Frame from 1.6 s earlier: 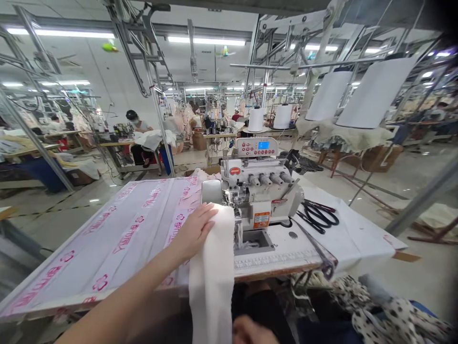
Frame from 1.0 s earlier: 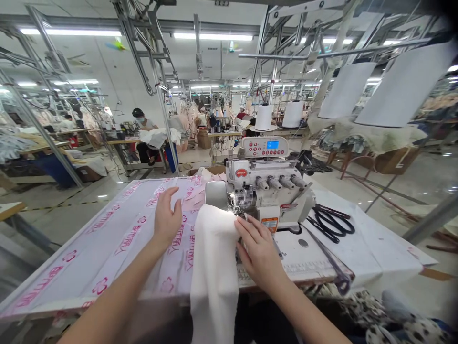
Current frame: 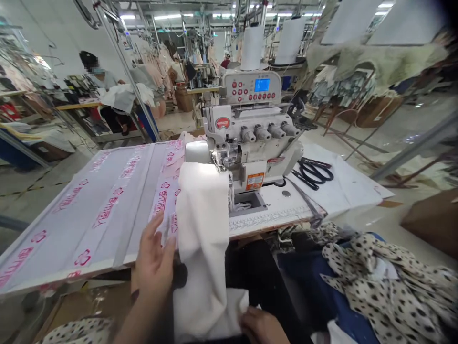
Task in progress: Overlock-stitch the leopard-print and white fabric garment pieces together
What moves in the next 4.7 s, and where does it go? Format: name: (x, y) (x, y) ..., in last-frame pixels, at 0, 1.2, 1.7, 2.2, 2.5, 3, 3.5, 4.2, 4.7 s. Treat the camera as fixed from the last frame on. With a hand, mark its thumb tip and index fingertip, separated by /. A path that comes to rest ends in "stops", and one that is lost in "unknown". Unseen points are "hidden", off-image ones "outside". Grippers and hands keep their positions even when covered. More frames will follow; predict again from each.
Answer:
white fabric piece: (204, 244) (210, 216) stops
leopard-print fabric piece with white-trimmed ears: hidden hidden (383, 263) (302, 291) (262, 288) (262, 289) (270, 307) (273, 298) (273, 302)
right hand: (248, 328)/(240, 332) (241, 262)/(242, 258) (382, 263)/(384, 260) (263, 320)/(258, 295) (292, 311)/(284, 289) (296, 322)/(288, 317) (305, 333)/outside (329, 337)/(320, 317) (326, 338)/(314, 315)

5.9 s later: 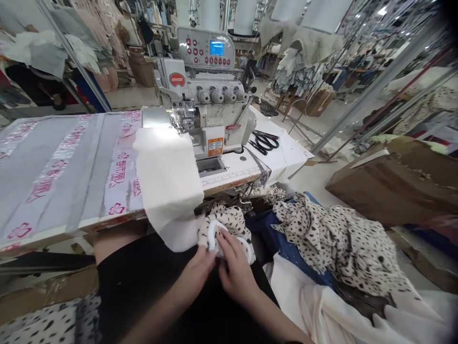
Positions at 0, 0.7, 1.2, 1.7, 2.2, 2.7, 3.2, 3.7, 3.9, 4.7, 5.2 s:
leopard-print fabric piece with white-trimmed ears: (225, 229) (238, 280) (110, 270) (127, 219) (129, 206) (160, 191) (164, 177) (167, 173) (165, 176) (164, 175) (170, 167)
left hand: (213, 248)/(220, 233) (201, 259)/(205, 257) outside (131, 151)/(136, 153) (136, 148)/(138, 155) (173, 132)/(168, 139) (172, 133)/(166, 142) (172, 133)/(169, 139) (172, 133)/(171, 138) (172, 127)/(166, 134) (169, 128)/(164, 135)
right hand: (227, 263)/(218, 237) (251, 261)/(242, 252) (189, 238)/(184, 227) (191, 234)/(184, 221) (159, 194)/(158, 176) (184, 187)/(190, 196) (178, 197)/(189, 207) (192, 153)/(185, 152) (186, 147)/(176, 135) (186, 175)/(190, 179) (190, 179)/(209, 185)

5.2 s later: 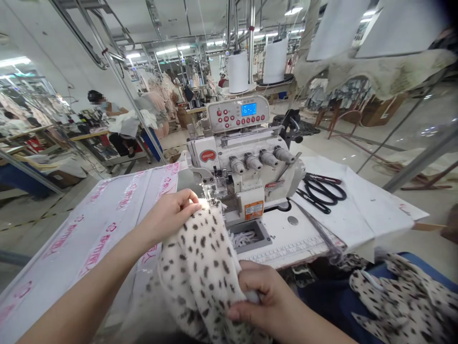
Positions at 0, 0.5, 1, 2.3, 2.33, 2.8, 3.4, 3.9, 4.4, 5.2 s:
white fabric piece: hidden hidden hidden (204, 308) (201, 310) outside outside outside outside outside
leopard-print fabric piece with white-trimmed ears: (200, 275) (198, 270) (193, 269) (160, 251) (154, 257) (169, 252) (167, 258) (170, 219) (143, 275) (168, 300)
left hand: (201, 204)/(196, 209) (200, 198)/(196, 202) (194, 181)/(197, 179) (148, 293)/(149, 262) (162, 329)/(163, 297) (170, 329)/(172, 314) outside/(124, 342) (162, 262)/(136, 239) outside outside
right hand: (227, 310)/(255, 311) (227, 298)/(256, 301) (223, 286)/(246, 294) (192, 338)/(192, 309) (192, 338)/(192, 309) outside/(195, 343) outside outside outside outside

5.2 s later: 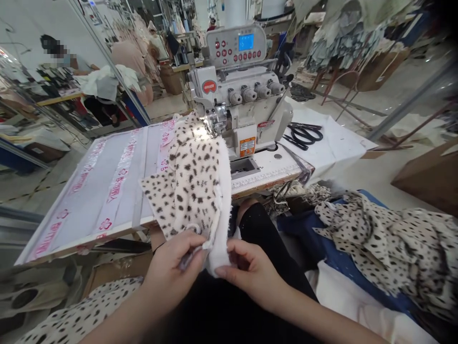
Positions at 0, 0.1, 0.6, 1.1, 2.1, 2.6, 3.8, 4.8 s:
white fabric piece: (223, 215) (224, 214) (227, 218) (229, 216) (228, 219) (238, 211) (184, 196) (216, 244)
leopard-print fabric piece with white-trimmed ears: (188, 186) (188, 185) (186, 182) (186, 183) (181, 189) (176, 183) (187, 129) (187, 129)
left hand: (203, 248)/(207, 247) (202, 247)/(205, 245) (198, 246)/(197, 242) (191, 247)/(187, 238) (192, 256)/(193, 258) (160, 250)/(160, 246) (123, 123)/(117, 119) (195, 222)/(208, 223)
right hand: (217, 273)/(215, 261) (221, 281)/(217, 260) (234, 274)/(230, 266) (243, 289)/(241, 268) (235, 292)/(232, 275) (269, 264)/(256, 246) (228, 221)/(226, 214) (240, 258)/(225, 239)

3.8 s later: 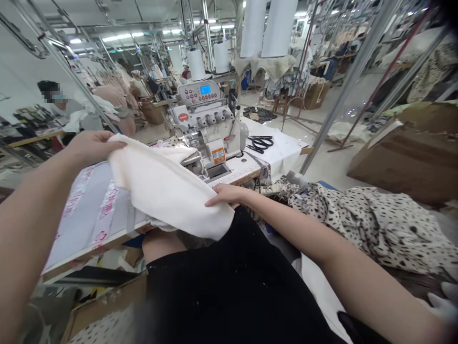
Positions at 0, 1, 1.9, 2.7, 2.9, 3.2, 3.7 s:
white fabric piece: (172, 193) (193, 204) (220, 201) (207, 200) (206, 203) (207, 209) (206, 189)
leopard-print fabric piece with white-trimmed ears: (170, 146) (170, 146) (174, 189) (172, 192) (172, 191) (169, 190) (173, 191)
left hand: (125, 145)/(119, 144) (178, 191)/(187, 194) (199, 220)/(189, 208) (192, 226)/(192, 229) (190, 226)/(189, 219) (188, 225)/(187, 224) (191, 226)/(195, 226)
right hand: (207, 207)/(206, 204) (215, 224)/(204, 216) (241, 212)/(234, 209) (210, 235)/(209, 236) (209, 246)/(208, 238) (213, 252)/(208, 244) (201, 223)/(203, 230)

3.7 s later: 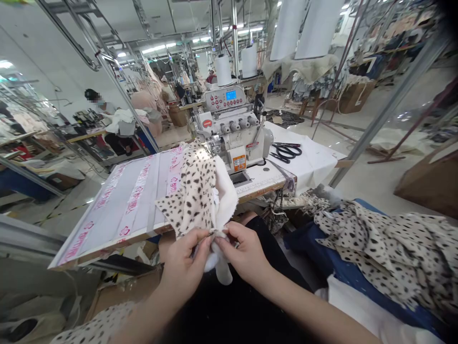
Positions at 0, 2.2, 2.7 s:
white fabric piece: (226, 201) (202, 168) hidden
leopard-print fabric piece with white-trimmed ears: (192, 196) (191, 202) (219, 212)
left hand: (208, 240)/(212, 240) (192, 151)/(189, 153) (190, 190)/(191, 192)
right hand: (218, 237)/(220, 246) (183, 187)/(186, 193) unknown

